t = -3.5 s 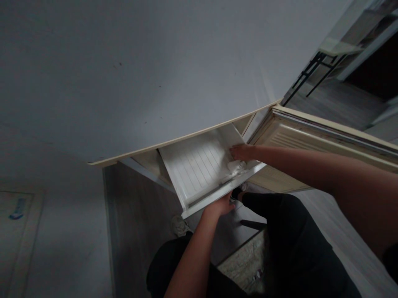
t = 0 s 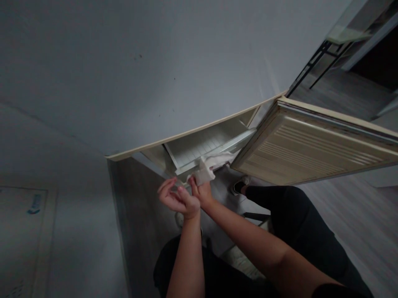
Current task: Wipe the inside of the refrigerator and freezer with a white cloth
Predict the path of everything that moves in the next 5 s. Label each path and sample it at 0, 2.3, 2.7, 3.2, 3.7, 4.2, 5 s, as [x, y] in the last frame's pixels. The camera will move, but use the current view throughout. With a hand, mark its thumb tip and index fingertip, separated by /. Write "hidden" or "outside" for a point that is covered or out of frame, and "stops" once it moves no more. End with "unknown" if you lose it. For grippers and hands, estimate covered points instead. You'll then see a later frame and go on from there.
white cloth: [210, 166] [211, 139] [232, 175] [216, 148] [225, 151] [215, 151] [232, 154]
white plastic freezer drawer: [208, 149] [203, 139] stops
left hand: [182, 187]/[177, 184] [200, 167]/[196, 163] [220, 164]/[215, 161] [215, 153]/[215, 153] [224, 153]/[223, 156] [214, 151]/[208, 153] [232, 158]/[230, 157]
right hand: [189, 181]/[189, 175] [218, 130]/[210, 128] [234, 164]/[228, 169] [222, 160]/[222, 160] [224, 160]/[224, 156] [219, 166]/[215, 166] [237, 150]/[224, 152]

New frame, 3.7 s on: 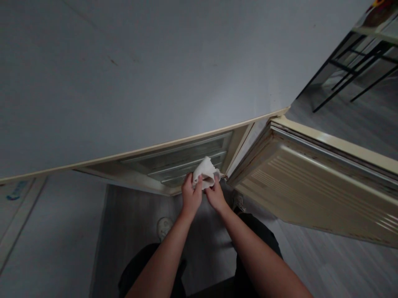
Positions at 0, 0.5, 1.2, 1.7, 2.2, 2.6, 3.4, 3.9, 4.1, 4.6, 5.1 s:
white cloth: [206, 172] [193, 170] [214, 178] [221, 172] [218, 175] [217, 175] [223, 177] [196, 172] [173, 183] [181, 182] [205, 170]
white plastic freezer drawer: [185, 169] [185, 169] [185, 169] [185, 169] [188, 164] [190, 167] [196, 191] [196, 188] stops
left hand: [201, 177]/[201, 178] [189, 171]/[185, 171] [210, 185]/[210, 182] [201, 185]/[203, 182] [169, 172]/[175, 168] [172, 172]/[178, 174] [184, 220]/[189, 225] [202, 211]/[203, 216] [187, 204]/[182, 204] [187, 211]/[182, 200] [178, 206]/[165, 189]
right hand: [204, 183]/[206, 178] [194, 190]/[191, 189] [223, 173]/[207, 172] [235, 175]/[230, 173] [224, 178]/[223, 174] [228, 176]/[225, 173] [236, 171]/[227, 165] [189, 172]/[183, 175] [180, 191]/[179, 184] [171, 185]/[174, 170] [197, 176]/[206, 161]

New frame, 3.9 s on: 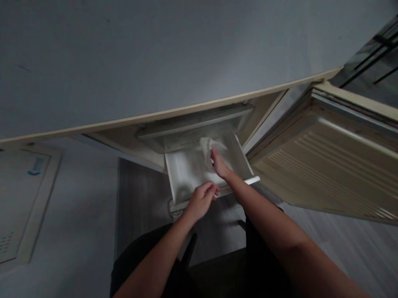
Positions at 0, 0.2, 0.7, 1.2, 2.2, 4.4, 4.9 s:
white cloth: [210, 152] [185, 163] [191, 163] [215, 152] [216, 157] [201, 176] hidden
left hand: [219, 188]/[220, 193] [202, 183]/[197, 182] [200, 189]/[194, 180] [192, 185]/[177, 169] [188, 187]/[179, 172] [183, 179]/[171, 164] [180, 180]/[174, 173]
right hand: [203, 151]/[196, 155] [192, 171]/[190, 165] [182, 166]/[184, 151] [207, 158]/[216, 143] [204, 169]/[211, 151] [201, 166]/[198, 176] unknown

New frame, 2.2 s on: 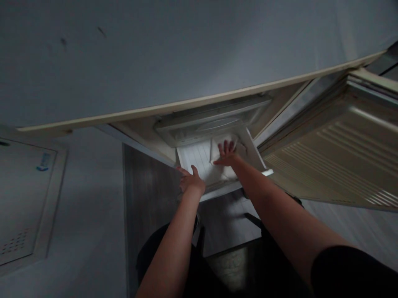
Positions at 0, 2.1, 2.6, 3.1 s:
white cloth: [225, 151] [213, 170] hidden hidden
left hand: [201, 181]/[191, 166] [197, 173]/[184, 158] [194, 174]/[186, 168] [193, 180]/[181, 166]
right hand: [214, 163]/[220, 145] [214, 160]/[210, 170] unknown

